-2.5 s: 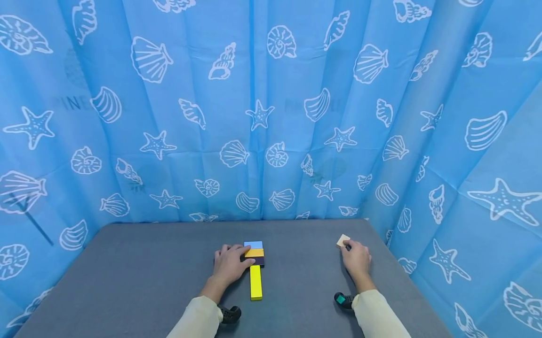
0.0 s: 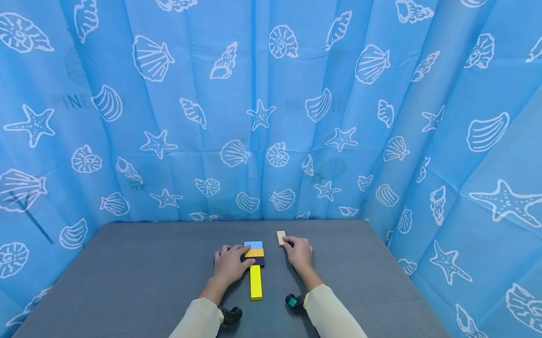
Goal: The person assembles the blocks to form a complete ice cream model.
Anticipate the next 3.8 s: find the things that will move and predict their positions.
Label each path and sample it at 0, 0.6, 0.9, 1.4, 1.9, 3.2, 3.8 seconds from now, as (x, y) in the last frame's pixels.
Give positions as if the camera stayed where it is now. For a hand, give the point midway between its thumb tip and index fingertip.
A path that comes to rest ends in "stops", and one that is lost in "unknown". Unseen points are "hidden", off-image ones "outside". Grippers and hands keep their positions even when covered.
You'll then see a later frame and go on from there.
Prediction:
beige wooden block: (281, 238) (270, 236) (264, 235) (258, 236) (256, 236) stops
right hand: (289, 241) (278, 238) (273, 237) (269, 238) (264, 239) stops

